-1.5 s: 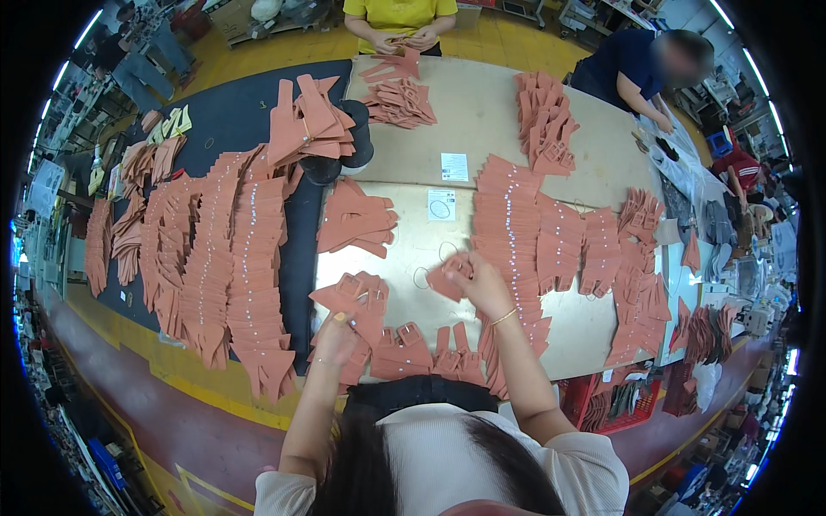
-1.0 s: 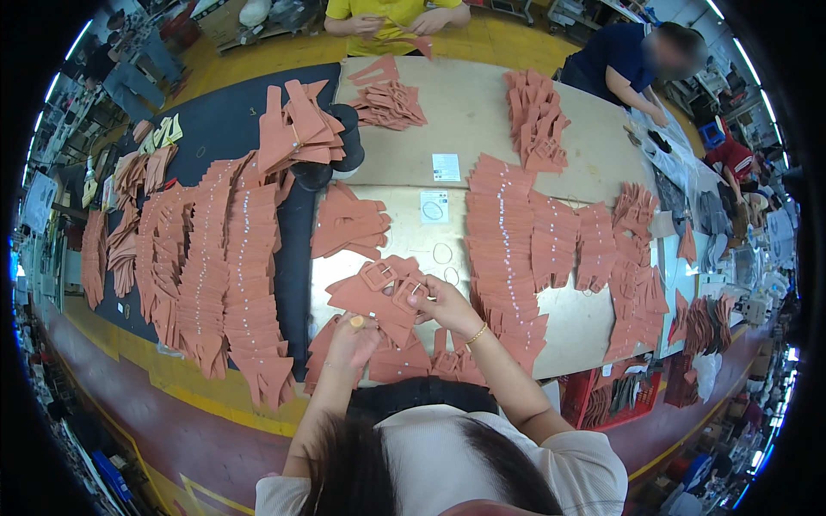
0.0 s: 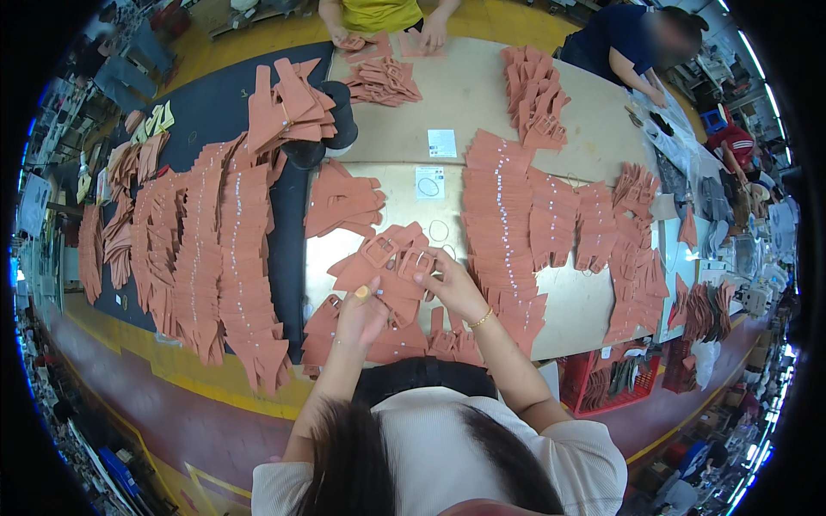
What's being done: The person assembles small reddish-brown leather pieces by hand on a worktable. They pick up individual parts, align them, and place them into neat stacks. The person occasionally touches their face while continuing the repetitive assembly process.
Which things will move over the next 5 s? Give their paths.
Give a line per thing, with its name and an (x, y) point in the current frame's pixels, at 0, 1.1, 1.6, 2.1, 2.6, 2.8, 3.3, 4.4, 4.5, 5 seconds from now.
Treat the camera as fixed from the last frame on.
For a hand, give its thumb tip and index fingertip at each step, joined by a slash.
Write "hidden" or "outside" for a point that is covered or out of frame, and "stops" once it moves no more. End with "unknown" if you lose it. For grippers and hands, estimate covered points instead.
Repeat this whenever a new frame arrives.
bunch of leather buckle and strap pieces: (386, 267) (385, 263) (387, 258) (391, 226) (418, 152) (431, 75) (401, 81) hidden hidden hidden
two-pronged leather strap piece: (445, 321) (445, 321) (445, 321) (445, 321) (445, 321) (445, 321) (445, 321) (445, 321) (447, 318) (421, 272)
left hand: (376, 279)/(380, 257) (364, 267)/(384, 251) (377, 268)/(383, 249) (382, 242)/(384, 224) (404, 218)/(406, 211) (385, 238)/(386, 234) (343, 278)/(342, 273) (314, 343)/(313, 332) (310, 346)/(309, 339) (304, 362)/(310, 356)
right hand: (416, 275)/(419, 253) (419, 279)/(424, 258) (420, 278)/(424, 256) (411, 286)/(418, 272) (427, 151)/(431, 136) (445, 74)/(440, 67) (421, 78)/(427, 67) (466, 355)/(485, 348) (465, 356)/(483, 350) (470, 343)/(476, 340)

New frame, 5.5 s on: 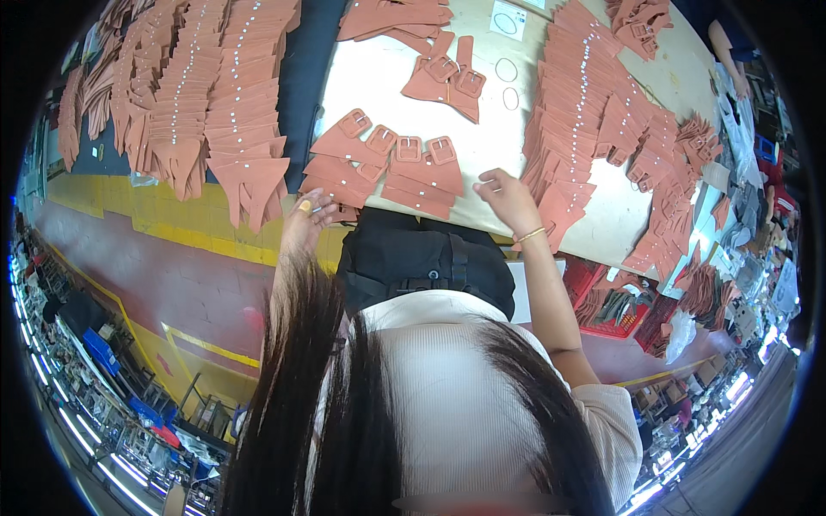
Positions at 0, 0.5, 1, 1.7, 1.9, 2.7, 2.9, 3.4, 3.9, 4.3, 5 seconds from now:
small set of buckled leather pieces: (445, 85) (445, 85) (445, 85) (445, 85) (445, 85) (445, 85) (445, 85) (447, 85) (449, 74) (469, 59) (472, 123)
leather piece with two buckles: (354, 141) (354, 141) (352, 142) (353, 140) (350, 139) (367, 91) stops
yellow rubber band: (448, 92) (448, 92) (448, 92) (448, 92) (448, 92) (448, 92) (448, 92) (449, 91) (462, 79) (475, 68) (500, 103)
left hand: (310, 195)/(320, 190) (315, 160)/(327, 158) (319, 154)/(331, 152) (328, 144)/(332, 143) (333, 133)/(335, 131) (322, 131)/(337, 133) (315, 150)/(325, 148) (355, 149)/(370, 145) (431, 95)/(444, 104) (463, 66)/(476, 69) (464, 112)/(464, 110)
right hand: (478, 187)/(484, 180) (454, 165)/(453, 160) (433, 166)/(433, 160) (495, 185)/(499, 182) (503, 185)/(511, 182) (475, 110)/(488, 106) (467, 106)/(486, 103) (475, 100)/(479, 99) (462, 87)/(467, 91) (479, 82)/(485, 83) (514, 91)/(509, 91)

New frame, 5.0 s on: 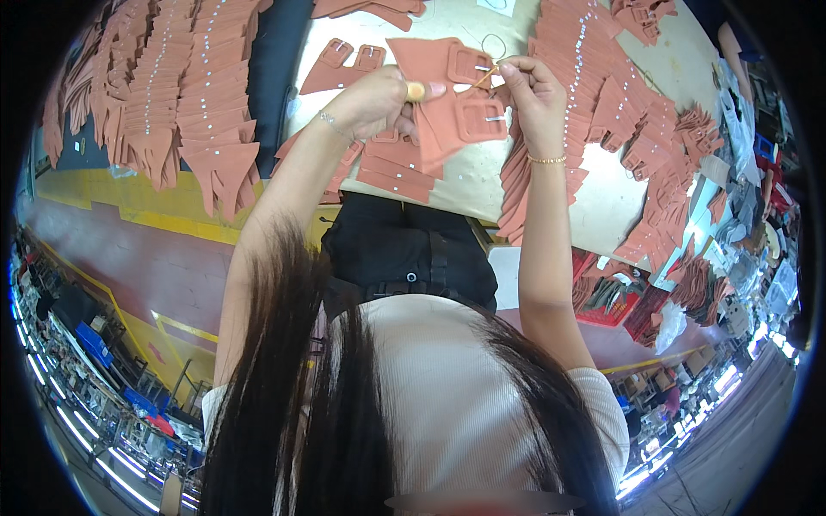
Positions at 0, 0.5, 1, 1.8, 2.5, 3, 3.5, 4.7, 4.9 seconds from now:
small set of buckled leather pieces: (452, 101) (362, 65) (436, 70) (436, 70) (436, 70) (436, 70) (436, 70) (437, 73) (444, 73)
leather piece with two buckles: hidden hidden hidden (394, 182) (402, 188) (481, 107) (451, 69) (493, 90) (510, 107)
two-pronged leather strap piece: hidden (415, 50) (447, 33) stops
yellow rubber band: (483, 80) (530, 89) (485, 121) stops
left hand: (442, 89)/(444, 87) (355, 62)/(370, 62) (418, 80)/(427, 85) (322, 147)/(341, 147) (361, 163)/(371, 165) (358, 166)/(370, 169) (362, 179)/(374, 185) (407, 84)/(387, 73) (413, 70)/(410, 73)
right hand: (498, 66)/(493, 66) (536, 90)/(538, 89) (501, 122)/(506, 111) (437, 147)/(444, 143) (423, 209)/(430, 208) (494, 135)/(505, 99) (472, 98)/(478, 82) (511, 96)/(513, 96) (529, 109)/(524, 105)

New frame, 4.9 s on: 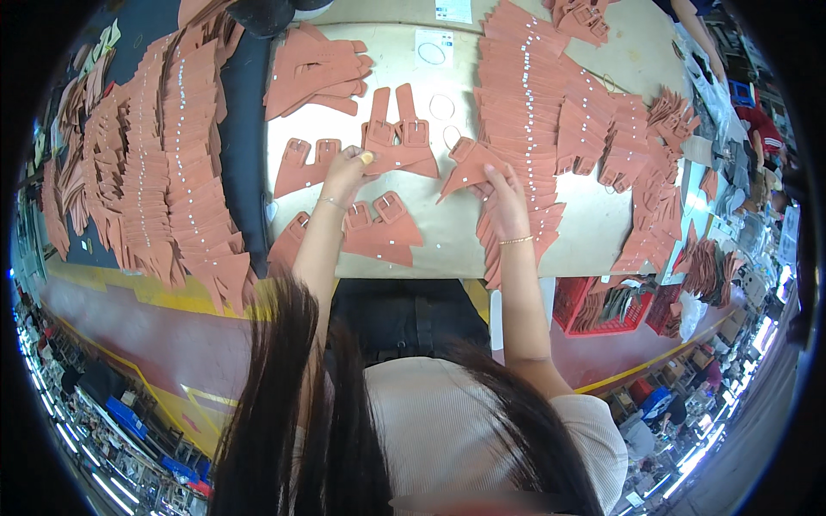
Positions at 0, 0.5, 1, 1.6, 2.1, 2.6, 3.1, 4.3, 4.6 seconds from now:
small set of buckled leather pieces: (399, 150) (392, 152) (401, 151) (385, 183) (395, 146) stops
leather piece with two buckles: (470, 168) (438, 137) (458, 131) (475, 197) (475, 221) (398, 232) (379, 225) stops
left hand: (371, 151)/(370, 153) (379, 147)/(381, 143) (398, 148)/(400, 145) (386, 202)/(393, 176) (373, 162)/(361, 151) (332, 216)/(335, 214) (349, 248)/(355, 245) (363, 178)/(350, 166) (380, 152)/(359, 139)
right hand: (487, 166)/(484, 160) (432, 140)/(455, 134) (447, 147)/(458, 139) (482, 206)/(490, 206) (480, 227)/(483, 221) (410, 239)/(413, 222) (388, 252)/(393, 244) (416, 149)/(435, 126) (415, 152)/(431, 133)

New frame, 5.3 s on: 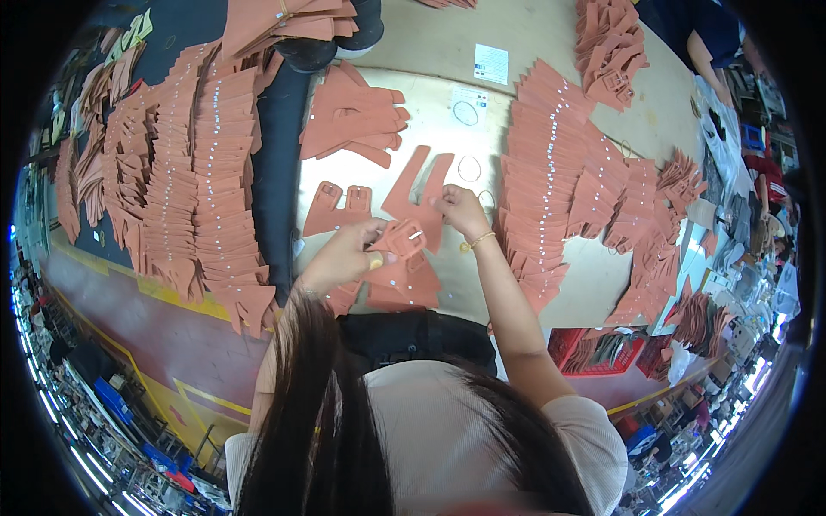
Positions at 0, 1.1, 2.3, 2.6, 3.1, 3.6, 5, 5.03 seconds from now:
small set of buckled leather pieces: (398, 249) (426, 240) stops
two-pronged leather strap piece: hidden (361, 131) (269, 131) (284, 173) (291, 177) stops
two-pronged leather strap piece: hidden hidden (352, 116) (352, 116) (352, 116) (339, 109) (426, 147) (425, 148)
two-pronged leather strap piece: (417, 196) (414, 155) stops
left hand: (395, 259)/(401, 233) (386, 169)/(375, 160) (255, 143)/(257, 137) (257, 165)/(251, 147) (291, 166)/(278, 143) stops
right hand: (430, 198)/(433, 192) (424, 196)/(424, 166) (427, 199)/(425, 168) (431, 197)/(428, 169) (399, 137)/(395, 128) (348, 110)/(355, 93) (447, 139)/(448, 134) (446, 139)/(447, 135)

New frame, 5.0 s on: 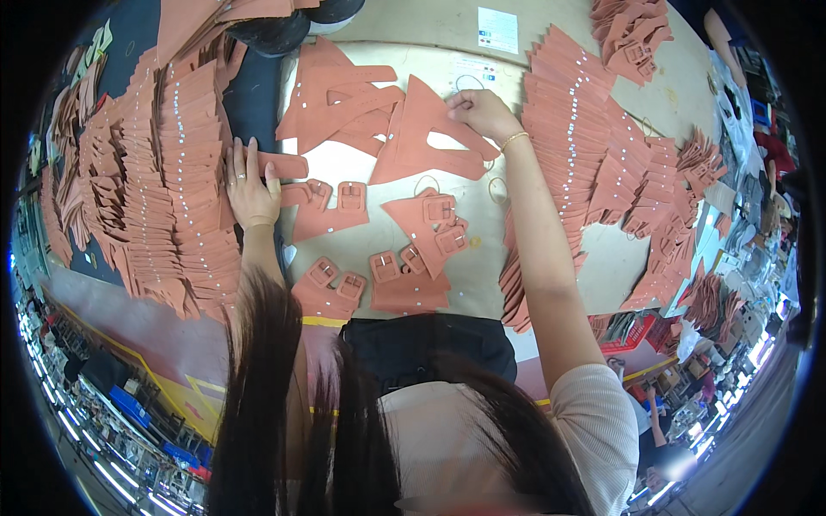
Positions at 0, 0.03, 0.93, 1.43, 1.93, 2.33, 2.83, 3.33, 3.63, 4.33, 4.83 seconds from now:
small set of buckled leather pieces: (430, 227) (430, 227) (430, 227) (430, 227) (421, 216) (414, 208) (436, 208) (463, 198) (488, 166) outside outside
two-pronged leather strap piece: (426, 129) (425, 130) (421, 151) (454, 203) (444, 210) (491, 199) (450, 210) (467, 208) (494, 168) outside outside
two-pronged leather strap piece: (419, 157) (419, 157) (417, 166) (452, 225) (438, 229) (492, 215) (455, 223) (468, 223) (494, 178) outside outside
left hand: (269, 163)/(253, 138) (269, 163)/(253, 138) (270, 161)/(254, 137) (286, 162)/(274, 136) (382, 230)/(392, 225) (413, 227)/(412, 221) (434, 240)/(431, 225) (455, 229)/(453, 214) (414, 220)/(409, 204) (229, 215)/(216, 204) (303, 145)/(309, 142)
right hand: (450, 117)/(450, 111) (449, 118)/(449, 113) (404, 133)/(396, 132) (482, 205)/(478, 185) (487, 207)/(465, 211) (505, 212)/(495, 202) (448, 240)/(439, 247) (469, 222)/(444, 218) (495, 182)/(499, 163) outside outside

